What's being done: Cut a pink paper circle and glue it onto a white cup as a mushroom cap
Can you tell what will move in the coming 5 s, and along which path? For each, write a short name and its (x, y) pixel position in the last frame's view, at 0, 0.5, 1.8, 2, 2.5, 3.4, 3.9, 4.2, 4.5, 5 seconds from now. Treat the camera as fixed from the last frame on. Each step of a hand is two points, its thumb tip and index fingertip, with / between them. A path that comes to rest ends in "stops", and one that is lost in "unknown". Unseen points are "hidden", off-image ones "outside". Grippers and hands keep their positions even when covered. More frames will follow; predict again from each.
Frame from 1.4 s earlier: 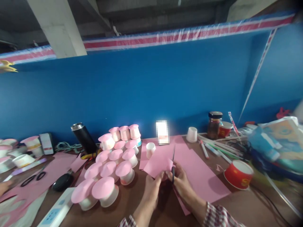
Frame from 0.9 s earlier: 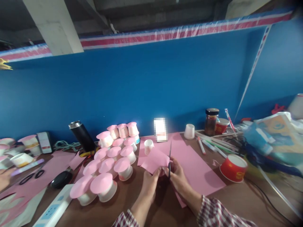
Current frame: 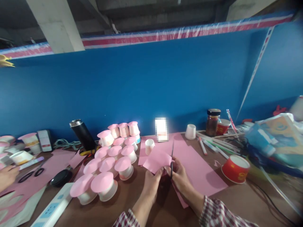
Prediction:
small pink paper piece: (157, 161) (157, 160) (148, 159) (148, 159) stops
black-handled scissors: (172, 162) (171, 162) (163, 169) (164, 169) (163, 169) (162, 171) stops
left hand: (164, 165)/(164, 164) (165, 166)/(164, 164) (154, 162)/(156, 163) stops
right hand: (164, 168)/(167, 157) (164, 168)/(167, 157) (159, 176)/(158, 166) (159, 174)/(158, 167) (159, 174)/(158, 168) (158, 176)/(156, 170) (156, 176)/(156, 173) (157, 177)/(156, 172) (157, 177)/(156, 173) (156, 176)/(157, 175)

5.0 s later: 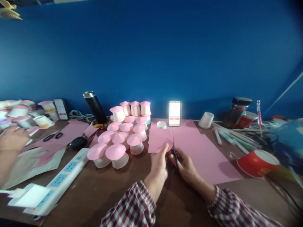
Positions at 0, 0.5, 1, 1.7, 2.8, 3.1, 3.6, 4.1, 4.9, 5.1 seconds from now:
right hand: (170, 155)/(169, 154) (170, 155)/(168, 152) (170, 155)/(168, 151) (170, 156)/(168, 150) (172, 154)/(170, 151) (172, 154)/(170, 151) (172, 153)/(169, 150) stops

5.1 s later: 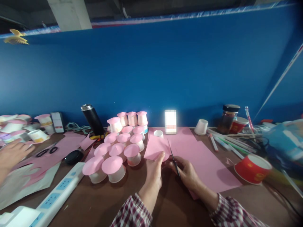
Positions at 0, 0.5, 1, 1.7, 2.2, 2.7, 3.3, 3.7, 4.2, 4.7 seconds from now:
left hand: (165, 151)/(162, 150) (164, 151)/(162, 151) (162, 150)/(161, 151) (164, 151)/(164, 151) (162, 150)/(162, 149) (161, 150)/(161, 150) (160, 150)/(160, 150) (160, 150)/(159, 151) (159, 148)/(158, 150) (162, 149)/(161, 149)

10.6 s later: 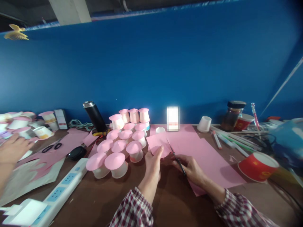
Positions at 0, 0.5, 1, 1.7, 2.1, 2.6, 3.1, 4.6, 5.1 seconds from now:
small pink paper piece: (159, 144) (160, 144) (161, 145) (160, 145) (160, 144) (160, 144) (160, 144) (163, 147) (165, 148)
left hand: (163, 145)/(162, 145) (165, 146)/(164, 145) (166, 147)/(164, 145) (164, 146)/(163, 145) (164, 146)/(162, 145) (163, 146)/(162, 145) (163, 146)/(163, 145) (167, 148)/(165, 147) (170, 149)/(169, 148)
right hand: (172, 163)/(168, 160) (174, 162)/(170, 158) (174, 162)/(170, 158) (174, 162)/(169, 158) (174, 162)/(169, 158) (174, 162)/(169, 159) (174, 162)/(169, 158) (175, 160)/(172, 160) (176, 159)/(177, 162)

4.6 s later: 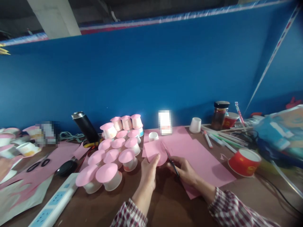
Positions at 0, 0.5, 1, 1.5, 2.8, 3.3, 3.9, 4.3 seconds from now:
black-handled scissors: (170, 160) (171, 160) (175, 154) (175, 155) (168, 161) stops
right hand: (167, 165)/(164, 165) (168, 164)/(170, 167) (171, 155)/(170, 155) (170, 155)/(169, 155) (165, 166)/(161, 160) stops

